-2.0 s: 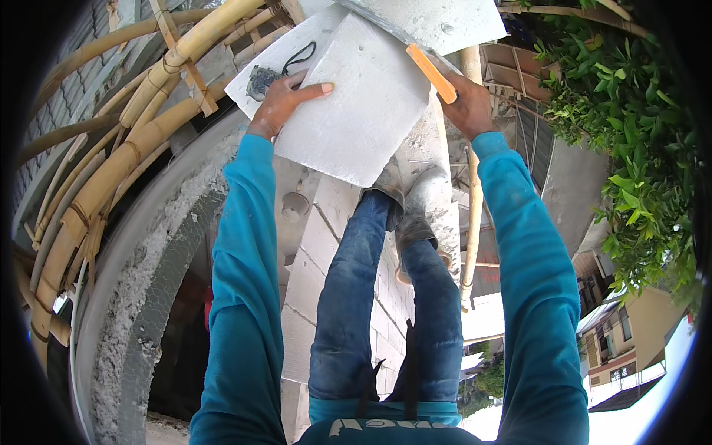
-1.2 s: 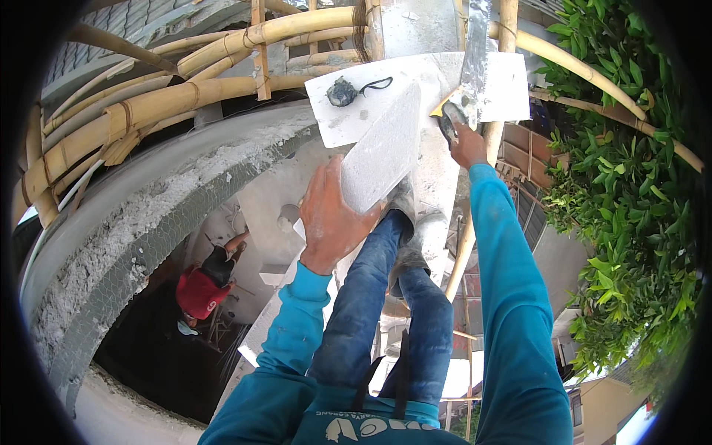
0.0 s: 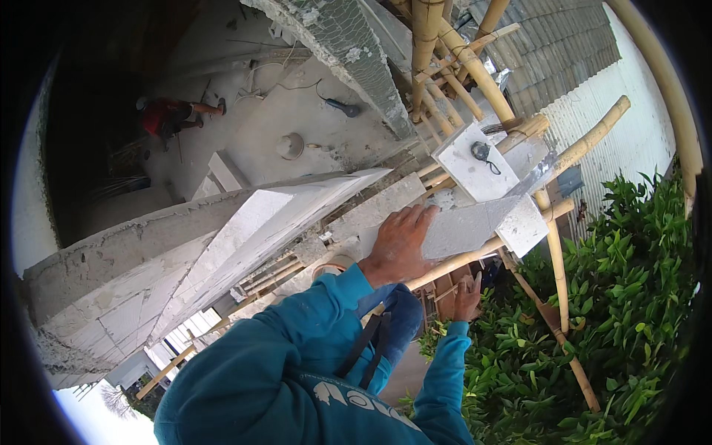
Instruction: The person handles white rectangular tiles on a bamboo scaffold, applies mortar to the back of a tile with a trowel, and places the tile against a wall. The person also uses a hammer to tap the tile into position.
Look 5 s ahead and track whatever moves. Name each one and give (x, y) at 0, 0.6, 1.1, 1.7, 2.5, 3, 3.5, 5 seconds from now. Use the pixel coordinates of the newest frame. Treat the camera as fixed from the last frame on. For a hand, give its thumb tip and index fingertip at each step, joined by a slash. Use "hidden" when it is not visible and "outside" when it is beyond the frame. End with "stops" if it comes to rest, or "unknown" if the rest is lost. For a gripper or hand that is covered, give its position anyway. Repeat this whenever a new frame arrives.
white block with angled end: (454, 230) (376, 241) (293, 268) (278, 282) (334, 247) (300, 269) (256, 277) (275, 280)
left hand: (433, 260)/(432, 206) (364, 280)/(347, 218) (301, 303)/(268, 253) (287, 315)/(256, 276) (344, 287)/(302, 241) (322, 306)/(272, 269) (283, 316)/(252, 305) (251, 261)/(280, 234)
right hand: (462, 280)/(481, 271) (513, 327)/(536, 315) unknown

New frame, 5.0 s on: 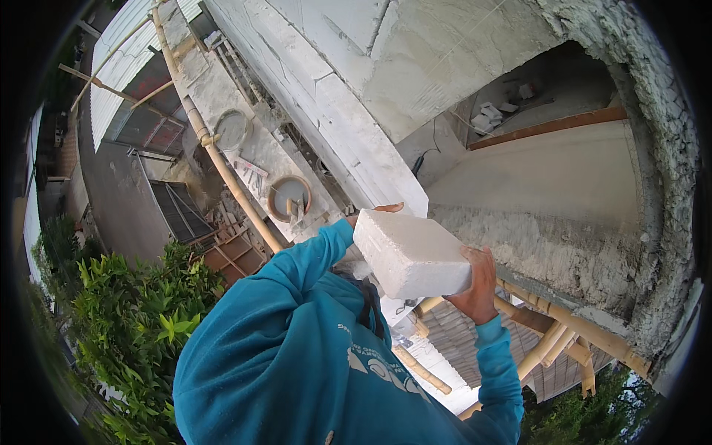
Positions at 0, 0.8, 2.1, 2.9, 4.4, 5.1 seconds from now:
white block with angled end: (412, 254) (416, 179) (410, 167) (416, 176) stops
left hand: (397, 206)/(405, 218) (260, 267)/(262, 273) (403, 156)/(378, 143) (401, 151)/(374, 139) (393, 142)/(378, 140) (393, 142)/(376, 137)
right hand: (440, 287)/(462, 255) (423, 195)/(451, 179) (418, 189)/(443, 175) (438, 233)/(448, 226) (441, 226)/(445, 223) (438, 227)/(444, 222)

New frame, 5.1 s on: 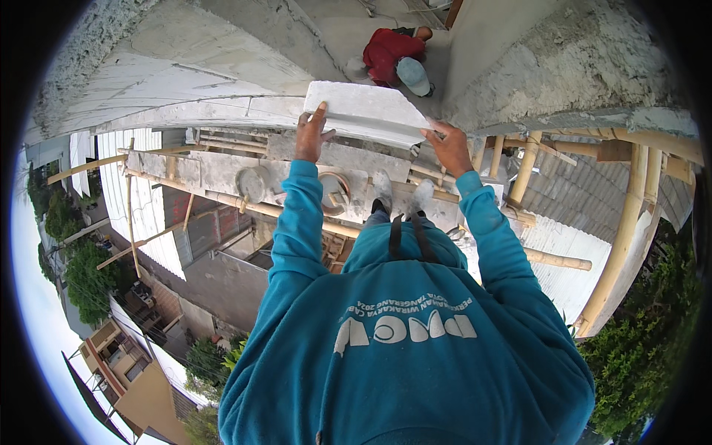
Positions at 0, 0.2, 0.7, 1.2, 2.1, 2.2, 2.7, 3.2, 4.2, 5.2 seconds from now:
left hand: (320, 107)/(315, 112) (319, 108)/(315, 110) (326, 105)/(329, 107) (319, 106)/(323, 106) (321, 106)/(324, 105) (320, 106)/(326, 105) (326, 104)/(330, 103) (334, 102)/(335, 99) (343, 95)/(337, 99) (347, 97)/(334, 108)
right hand: (421, 133)/(428, 122) (419, 134)/(425, 116) (432, 209)/(442, 198) (438, 198)/(443, 189) (436, 185)/(440, 176) (433, 186)/(437, 177) (439, 182)/(441, 173) (444, 131)/(449, 116) (398, 123)/(384, 79) unknown

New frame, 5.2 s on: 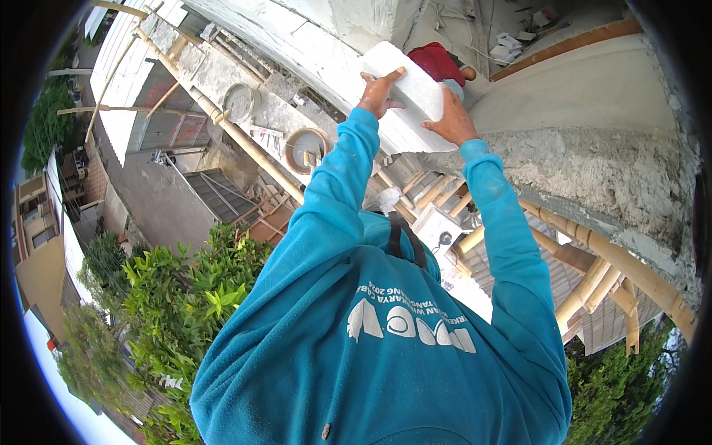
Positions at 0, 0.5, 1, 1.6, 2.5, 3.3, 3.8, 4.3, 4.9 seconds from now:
white block with angled end: (411, 95) (412, 92) (408, 94) (410, 91) (403, 130) (293, 108) (279, 123) (286, 132) (287, 128)
left hand: (403, 70)/(378, 73) (405, 66)/(377, 71) (341, 131)/(342, 134) (324, 239)/(323, 241) (338, 174)/(333, 176) (348, 171)/(341, 172) (351, 158)/(348, 159) (346, 148)/(344, 150) (333, 146)/(332, 146)

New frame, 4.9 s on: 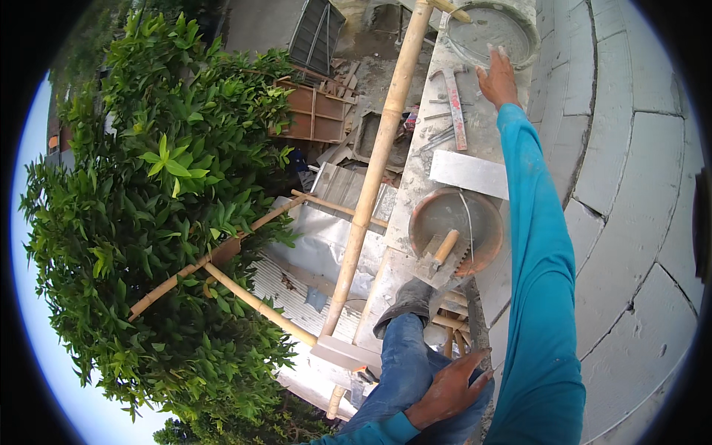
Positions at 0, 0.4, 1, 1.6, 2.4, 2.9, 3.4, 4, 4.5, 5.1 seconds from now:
grey mortar bucket: (491, 36) (484, 42) (494, 89) stops
pointed trowel with wooden handle: (463, 17) (463, 17) (463, 17) (466, 72) (530, 98) (543, 129) (582, 198) outside (503, 432) outside
left hand: (487, 374)/(485, 349) (479, 390)/(482, 363) (480, 390)/(482, 363) (474, 389)/(476, 361) (477, 371)/(472, 349) (471, 368)/(466, 349) (457, 366)/(452, 350) (428, 377)/(428, 358) (381, 372)/(378, 346) (361, 364)/(357, 340)
right hand: (476, 64)/(490, 43) (493, 40)/(493, 39) (539, 84)/(535, 93) (431, 74)/(425, 53) (556, 103)/(569, 108) (556, 156)/(542, 158) (525, 251)/(524, 242) outside (460, 423)/(472, 428) outside

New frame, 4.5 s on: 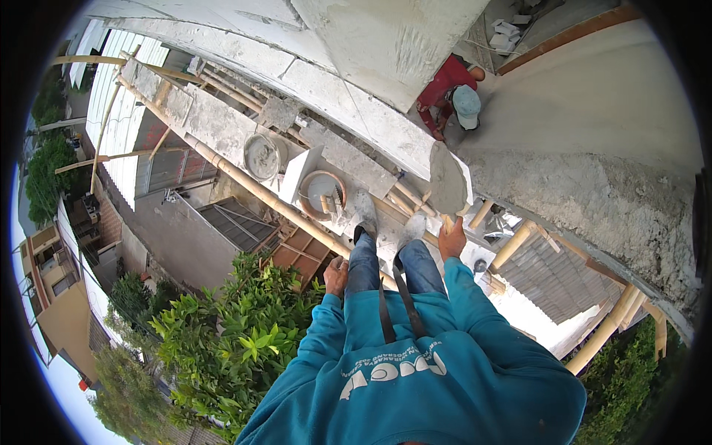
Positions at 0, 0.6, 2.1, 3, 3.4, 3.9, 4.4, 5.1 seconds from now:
pointed trowel with wooden handle: (447, 191) (458, 207) (459, 181) (450, 187) (471, 208) (465, 201) (488, 232) (491, 218)
left hand: (346, 261)/(341, 258) (342, 270)/(337, 267) (315, 265)/(313, 261) (316, 266)/(310, 262) (317, 265)/(311, 261) (309, 265)/(304, 260) (331, 275)/(326, 271) (331, 295)/(325, 291)
right hand: (443, 226)/(456, 216) (455, 251)/(469, 238) (465, 219)/(480, 214) (459, 229)/(473, 224) (477, 246)/(487, 247) (470, 239)/(476, 233) (488, 269)/(494, 265) (505, 252)/(512, 243)

